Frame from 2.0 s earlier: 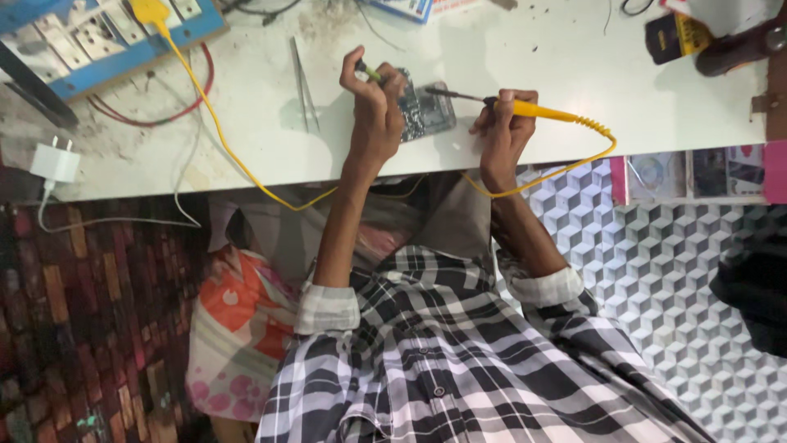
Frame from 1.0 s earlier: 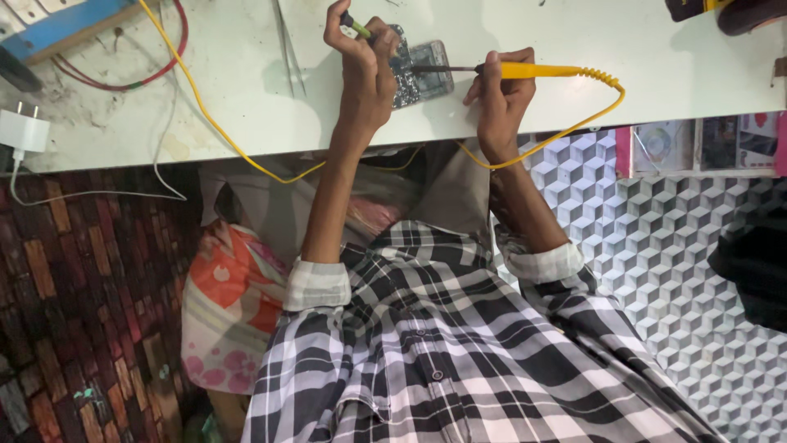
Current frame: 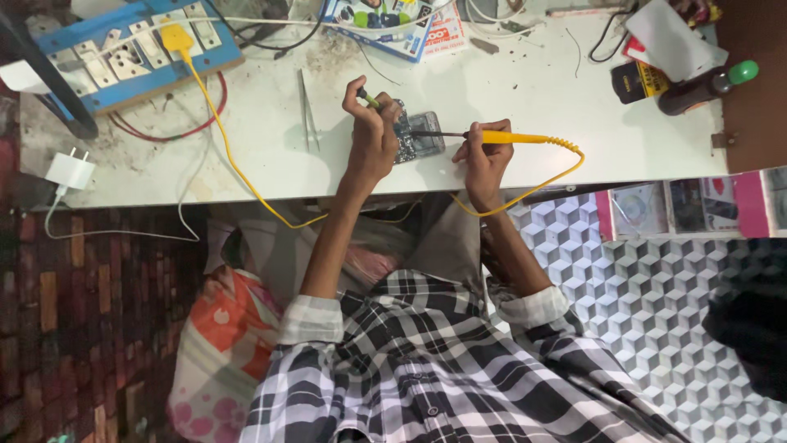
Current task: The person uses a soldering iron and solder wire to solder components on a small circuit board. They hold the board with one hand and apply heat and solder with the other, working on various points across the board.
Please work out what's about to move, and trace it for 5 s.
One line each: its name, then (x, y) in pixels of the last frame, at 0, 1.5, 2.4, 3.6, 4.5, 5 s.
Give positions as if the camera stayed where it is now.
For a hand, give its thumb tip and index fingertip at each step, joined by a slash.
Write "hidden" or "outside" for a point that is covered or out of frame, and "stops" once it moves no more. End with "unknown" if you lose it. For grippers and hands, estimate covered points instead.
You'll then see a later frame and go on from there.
green and black screwdriver: (370, 100) (359, 100) (363, 98) (355, 106) (349, 102) (347, 104)
left hand: (389, 106)/(368, 80) (376, 101)/(347, 73) (379, 101)/(357, 73) (373, 110)/(349, 85) (366, 106)/(341, 82) (365, 107)/(340, 84)
right hand: (475, 124)/(479, 131) (485, 118)/(484, 129) (478, 124)/(481, 131) (471, 134)/(472, 140) (479, 130)/(475, 137) (465, 134)/(463, 139)

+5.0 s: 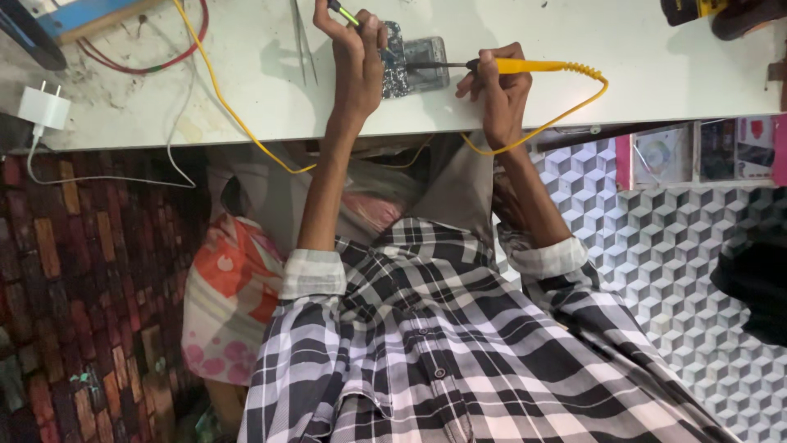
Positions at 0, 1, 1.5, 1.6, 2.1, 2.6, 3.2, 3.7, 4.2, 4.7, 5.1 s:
green and black screwdriver: (349, 17) (367, 37) (357, 32) (360, 36) hidden hidden (364, 35) (359, 26) (357, 31) (334, 43) (346, 33)
left hand: (370, 20)/outside (368, 23)/(360, 31) (369, 23)/(345, 11) (371, 25)/(349, 14) (373, 42)/(369, 45) (373, 57)/(367, 42) (374, 34)/(357, 25) (379, 27)/outside (375, 38)/(348, 11) (365, 36)/(331, 15) (367, 36)/(338, 9)
right hand: (489, 55)/(486, 62) (492, 56)/(491, 65) (486, 59)/(487, 64) (485, 60)/(485, 64) (492, 58)/(486, 62) (494, 58)/(475, 84) (489, 55)/(485, 65) (504, 46)/(505, 41) (497, 53)/(501, 46) (495, 58)/(493, 51) (499, 53)/(489, 61)

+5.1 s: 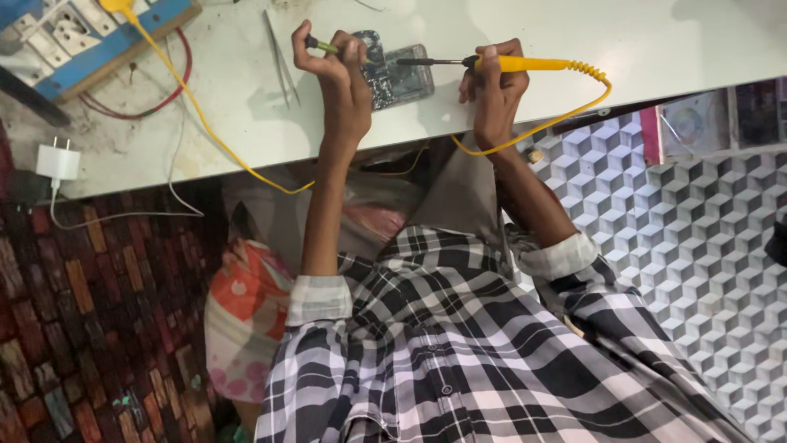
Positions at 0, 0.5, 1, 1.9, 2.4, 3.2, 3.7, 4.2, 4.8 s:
green and black screwdriver: (328, 48) (332, 37) (343, 37) (345, 42) (343, 36) (339, 27) (365, 35) (357, 41) (346, 36)
left hand: (350, 48)/(318, 26) (362, 37)/(325, 14) (369, 41)/(334, 15) (369, 38)/(335, 15) (366, 41)/(367, 55) (364, 32)/(337, 8) (385, 32)/(357, 5) (380, 36)/(352, 12) (366, 36)/(338, 16)
right hand: (490, 51)/(480, 58) (478, 54)/(476, 67) (485, 61)/(483, 74) (485, 55)/(482, 66) (488, 57)/(485, 67) (479, 50)/(478, 58) (487, 53)/(488, 59) (488, 61)/(487, 67) (488, 48)/(482, 57)

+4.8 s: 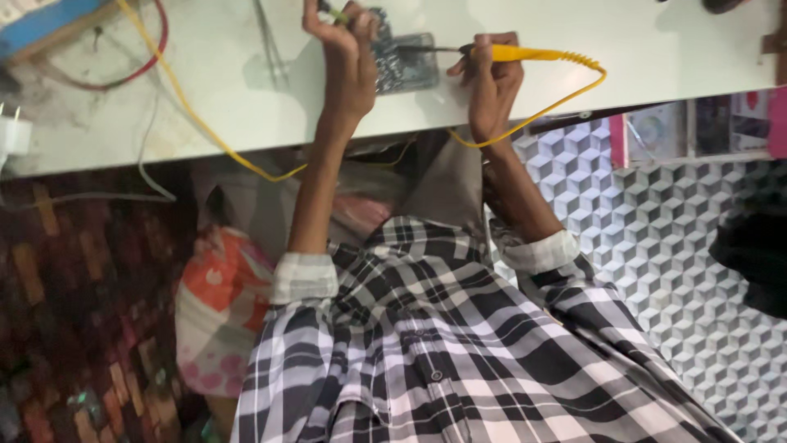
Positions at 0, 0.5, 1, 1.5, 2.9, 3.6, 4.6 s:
yellow soldering iron: (504, 53) (505, 53) (501, 63) (537, 53) (496, 57) (505, 54) (492, 56)
left hand: (361, 17)/outside (359, 20)/(335, 11) (364, 21)/(346, 10) (374, 29)/(350, 9) (353, 24)/(342, 19) (359, 36)/(351, 15) (355, 14)/outside
right hand: (483, 38)/(476, 48) (485, 41)/(476, 51) (484, 45)/(479, 57) (516, 33)/(514, 42) (476, 41)/(472, 49) (485, 41)/(482, 52) (476, 43)/(473, 45)

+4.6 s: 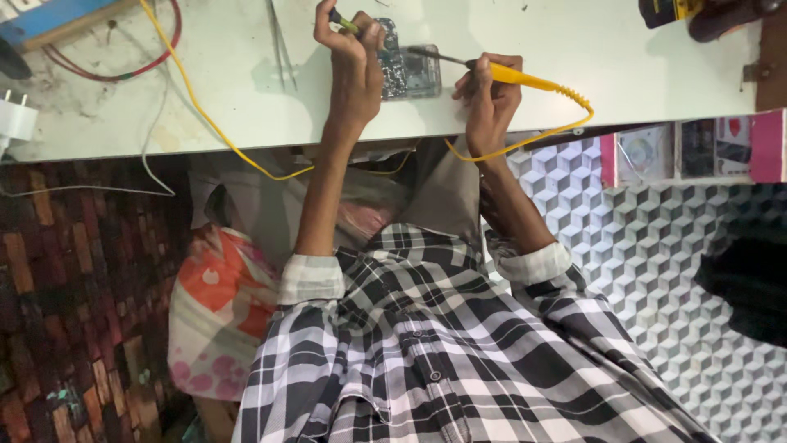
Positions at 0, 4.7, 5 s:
green and black screwdriver: (349, 26) hidden (351, 43)
left hand: (375, 29)/(346, 3) (370, 48)/(351, 26) (375, 35)/(344, 10)
right hand: (490, 61)/(486, 63) (495, 67)/(487, 81) (488, 67)/(482, 72)

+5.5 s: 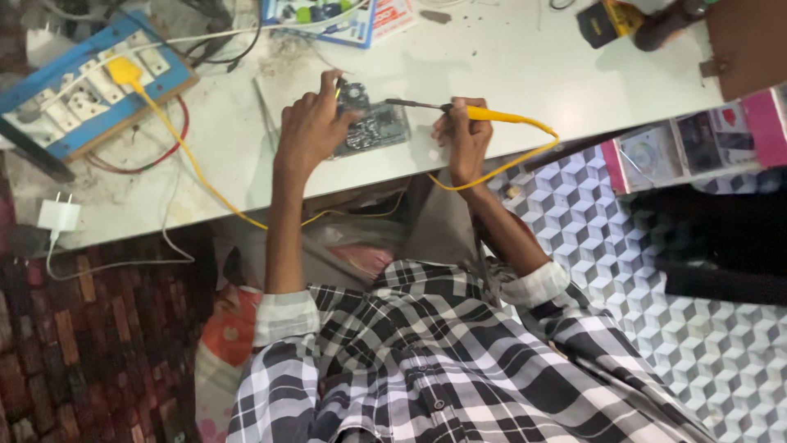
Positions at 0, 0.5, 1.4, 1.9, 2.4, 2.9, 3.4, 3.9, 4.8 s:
yellow soldering iron: (478, 113) (479, 114) (483, 108) (482, 114) (493, 114) (489, 91) (488, 97) (483, 101) (469, 105)
green and black screwdriver: (337, 91) (295, 89) (301, 126) (316, 89) (314, 86) (315, 83) (318, 95) (313, 90) (321, 87)
left hand: (362, 112)/(336, 70) (322, 92)/(300, 91) (318, 135)/(292, 118) (323, 84)/(340, 96) (318, 82)/(340, 76) (322, 81)/(312, 54) (324, 89)/(322, 72) (317, 91)/(309, 70) (327, 87)/(317, 63)
right hand: (458, 100)/(453, 105) (461, 106)/(451, 107) (469, 95)/(455, 97) (470, 104)/(461, 103) (479, 104)/(476, 99) (479, 85)/(470, 85) (477, 87)/(465, 91) (469, 91)/(462, 99) (449, 95)/(451, 104)

